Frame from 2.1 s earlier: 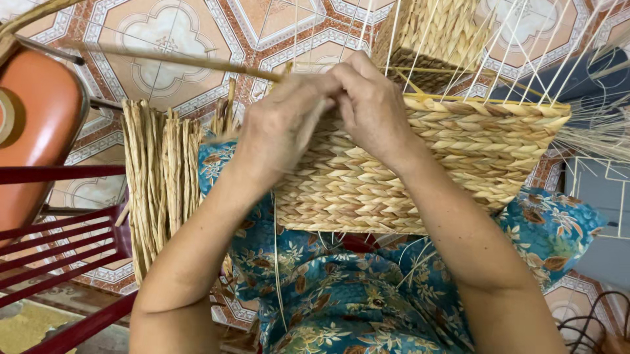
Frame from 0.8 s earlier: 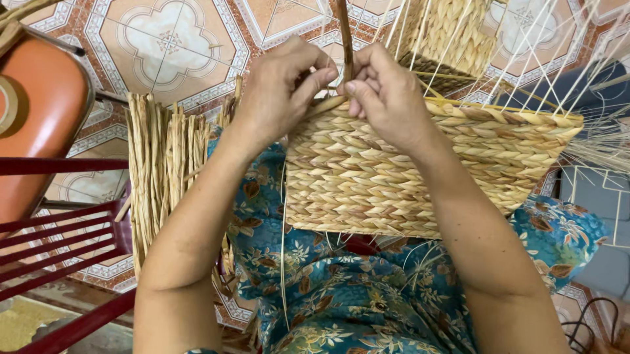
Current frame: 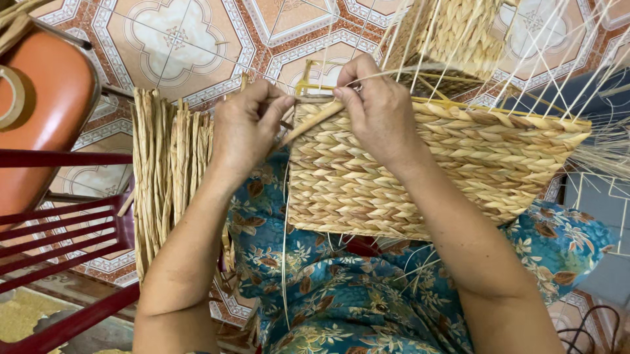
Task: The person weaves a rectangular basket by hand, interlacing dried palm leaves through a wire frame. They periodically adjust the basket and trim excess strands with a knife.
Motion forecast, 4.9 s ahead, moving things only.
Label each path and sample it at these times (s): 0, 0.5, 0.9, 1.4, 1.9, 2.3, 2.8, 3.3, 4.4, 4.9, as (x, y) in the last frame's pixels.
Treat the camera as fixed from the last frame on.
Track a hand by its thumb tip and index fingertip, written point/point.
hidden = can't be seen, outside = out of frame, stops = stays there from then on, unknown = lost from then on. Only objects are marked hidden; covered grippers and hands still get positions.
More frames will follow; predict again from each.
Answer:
woven rectangular basket: (423, 169) (426, 171) (421, 168) (422, 166) (420, 168) (416, 171) (408, 174) (409, 169) stops
dried palm leaf strand: (313, 120) (195, 124) (284, 44) (205, 61) (199, 102) (294, 98) (312, 121) (312, 109) (281, 148) (277, 157)
left hand: (287, 98)/(284, 101) (292, 104)/(302, 88) (300, 71)/(293, 60) (311, 95)/(319, 87) (299, 110)/(286, 86) (281, 102)/(274, 91) (305, 138)/(290, 135) (290, 90)/(274, 73) (300, 89)/(312, 88) (302, 92)/(315, 90)
right hand: (339, 83)/(345, 82) (331, 103)/(333, 87) (324, 84)/(330, 86) (320, 85)/(323, 86) (323, 78)/(326, 69) (295, 101)/(295, 85) (308, 82)/(306, 78) (309, 82)/(309, 72) (301, 119)/(311, 91) (293, 94)/(292, 88)

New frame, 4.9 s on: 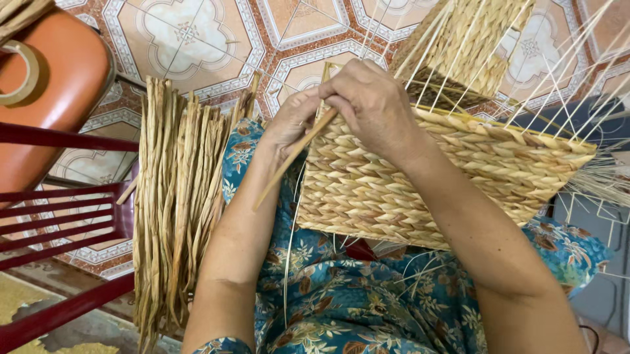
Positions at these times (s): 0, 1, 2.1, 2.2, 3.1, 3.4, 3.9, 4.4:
dried palm leaf strand: (295, 155) (317, 160) (290, 156) (288, 156) (296, 155) (307, 162) (307, 162) (300, 166)
left hand: (324, 94)/(337, 92) (334, 96)/(333, 87) (315, 89)/(317, 83) (315, 89)/(316, 85) (325, 106)/(323, 87) (327, 107)/(324, 93) (330, 114)/(328, 98) (313, 109)/(320, 99)
right hand: (322, 95)/(323, 89) (353, 83)/(341, 70) (328, 95)/(337, 90) (326, 95)/(336, 90) (337, 110)/(337, 99) (340, 62)/(341, 63) (342, 99)/(343, 104) (357, 96)/(366, 103)

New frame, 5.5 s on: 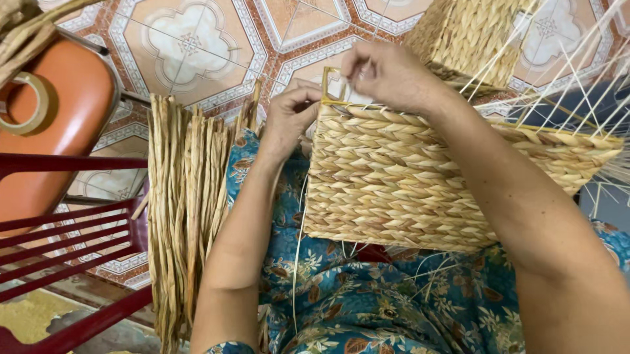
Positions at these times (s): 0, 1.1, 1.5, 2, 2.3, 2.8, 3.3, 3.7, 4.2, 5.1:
dried palm leaf strand: (320, 123) (335, 88) (341, 72) (342, 73) (343, 75) (335, 83) (331, 85) (333, 84) (314, 103) (342, 113)
left hand: (328, 105)/(328, 99) (336, 97)/(351, 90) (344, 105)/(348, 105) (343, 110)/(340, 103) (344, 109)/(330, 97) (338, 110)/(313, 98) (335, 112)/(324, 109) (333, 113)/(325, 113) (295, 105)/(293, 106) (333, 91)/(341, 93)

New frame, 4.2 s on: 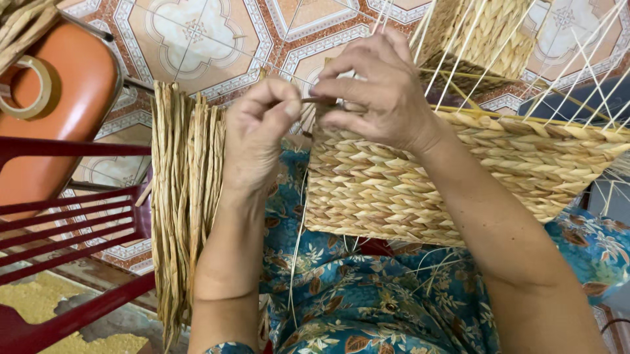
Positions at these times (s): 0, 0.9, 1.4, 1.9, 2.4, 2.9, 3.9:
dried palm leaf strand: (315, 100) (343, 112) (355, 104) (338, 112) (338, 118) (338, 123) (340, 75)
left hand: (294, 103)/(293, 105) (334, 89)/(343, 91) (349, 103)/(327, 102) (330, 86)/(343, 97) (338, 93)/(345, 98) (344, 104)/(351, 103) (336, 62)/(346, 62)
right hand: (325, 112)/(327, 92) (368, 115)/(373, 102) (361, 114)/(368, 104) (362, 127)/(353, 104) (360, 137)/(349, 105) (431, 104)/(420, 93) (393, 118)/(409, 88)

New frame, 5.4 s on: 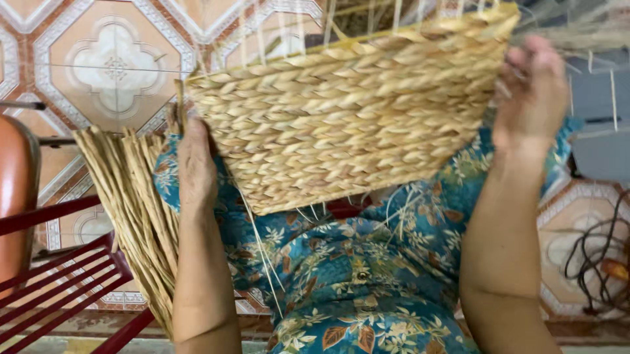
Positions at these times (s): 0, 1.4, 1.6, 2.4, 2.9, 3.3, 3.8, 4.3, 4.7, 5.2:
woven rectangular basket: (354, 113) (366, 100) (359, 96) (352, 99) (341, 99) (347, 89) (346, 72) (360, 71) (353, 70) (364, 36)
left hand: (192, 121)/(214, 113) (313, 206)/(299, 181) (290, 222)/(277, 198) (264, 231)/(257, 211) (262, 232)/(262, 214) (242, 147)/(212, 119) (231, 122)/(227, 102) (236, 113)/(237, 93) (230, 78)/(245, 82) (230, 36)/(246, 44)
right hand: (546, 56)/(538, 44) (508, 74)/(504, 58) (509, 68)/(507, 52) (502, 67)/(498, 52) (486, 68)/(487, 54) (457, 77)/(475, 50) (464, 83)/(471, 65) (476, 99)/(477, 83) (472, 97)/(473, 83) (486, 69)/(487, 57)

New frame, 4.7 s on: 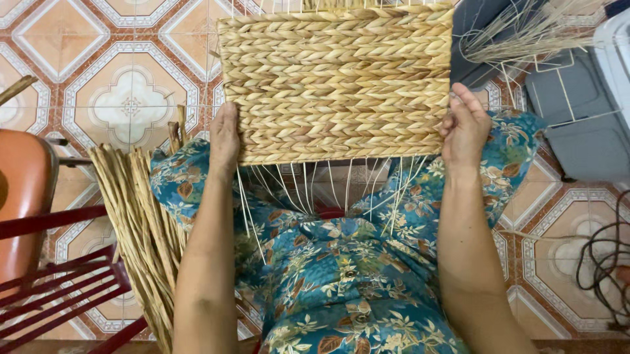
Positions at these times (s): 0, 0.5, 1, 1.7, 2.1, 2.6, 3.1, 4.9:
woven rectangular basket: (339, 87) (345, 57) (342, 57) (358, 40) (351, 33) (339, 38) (342, 35) (277, 58)
left hand: (230, 104)/(245, 107) (229, 69)/(244, 75) (227, 71)/(239, 78) (299, 97)/(301, 76) (206, 34)/(198, 16) (230, 47)/(224, 37) (238, 78)/(229, 65) (225, 125)/(203, 109)
right hand: (455, 100)/(456, 87) (463, 73)/(463, 62) (459, 78)/(466, 61) (488, 81)/(489, 61) (485, 54)/(487, 35) (456, 25)/(462, 2) (360, 85)/(358, 74) (425, 120)/(423, 118)

